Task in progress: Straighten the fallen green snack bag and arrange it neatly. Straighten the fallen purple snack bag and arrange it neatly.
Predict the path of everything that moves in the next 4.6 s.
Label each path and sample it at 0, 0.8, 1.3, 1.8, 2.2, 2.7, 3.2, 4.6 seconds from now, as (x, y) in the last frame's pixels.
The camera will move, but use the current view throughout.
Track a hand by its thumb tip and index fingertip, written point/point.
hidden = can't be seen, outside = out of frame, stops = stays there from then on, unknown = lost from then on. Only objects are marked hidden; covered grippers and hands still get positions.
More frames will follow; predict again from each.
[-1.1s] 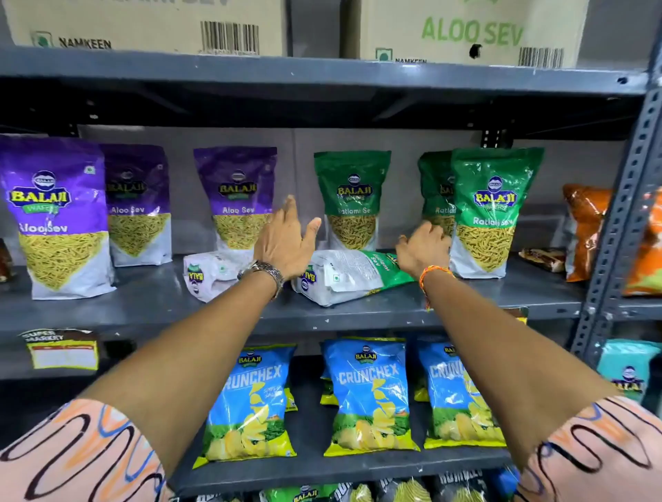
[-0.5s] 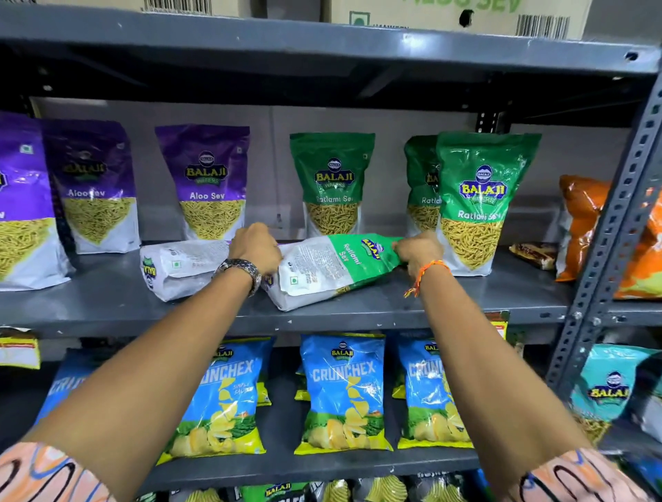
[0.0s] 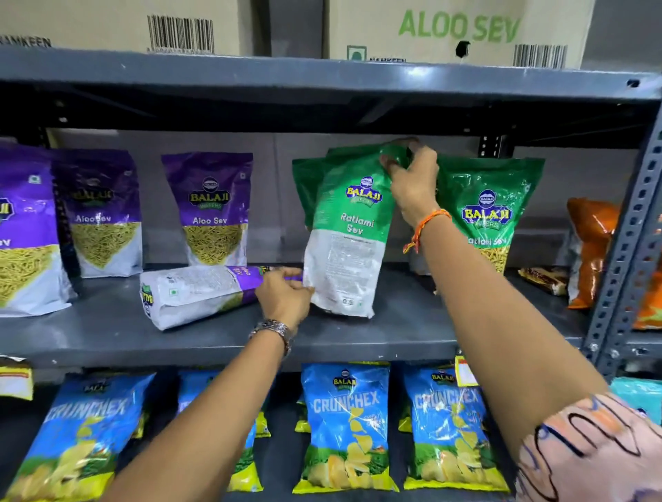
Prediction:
purple Balaji Aloo Sev bag: (207, 293) (207, 293) (207, 293) (207, 293) (207, 293) (205, 292) (165, 230) (170, 232)
left hand: (313, 290)/(303, 277) (351, 241)/(329, 262) (359, 230)/(344, 227) (342, 249)/(332, 238) (254, 231)/(248, 238) (166, 276)/(165, 284) (154, 299)/(147, 278) (169, 262)/(162, 251)
right hand: (384, 161)/(393, 153) (391, 241)/(358, 252) (372, 292)/(388, 250) (353, 289)/(379, 261) (310, 261)/(332, 246) (239, 265)/(240, 264) (183, 188)/(178, 187) (199, 292)/(217, 261)

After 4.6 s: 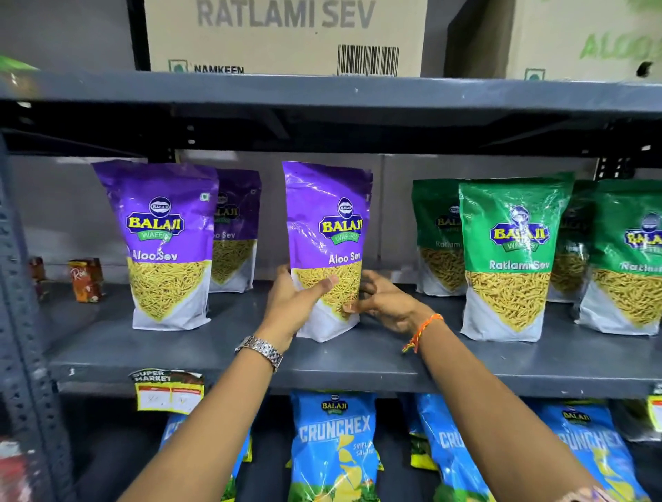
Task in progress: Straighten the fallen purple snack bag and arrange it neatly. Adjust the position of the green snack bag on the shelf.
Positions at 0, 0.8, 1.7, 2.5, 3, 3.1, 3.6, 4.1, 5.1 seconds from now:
green Balaji Ratlami Sev bag: (511, 257) (511, 257) (511, 257) (511, 257) (511, 257) (511, 257) (511, 257) (509, 257) (578, 269)
purple Balaji Aloo Sev bag: (165, 245) (165, 245) (166, 242) (149, 249) (136, 254) (135, 254) (211, 256) hidden hidden
left hand: (335, 282)/(316, 269) (309, 337)/(285, 283) (153, 274)/(149, 267) (127, 287)/(126, 281) (116, 290)/(115, 277) (115, 282)/(107, 275) (374, 299)/(352, 266) (499, 318)/(487, 290) (573, 324)/(547, 292)
right hand: (345, 312)/(349, 281) (327, 343)/(337, 322) (248, 303)/(282, 255) (137, 329)/(173, 287) (130, 333)/(179, 293) (135, 336)/(187, 284) (539, 262)/(589, 241) (526, 316)/(519, 299) (653, 298)/outside

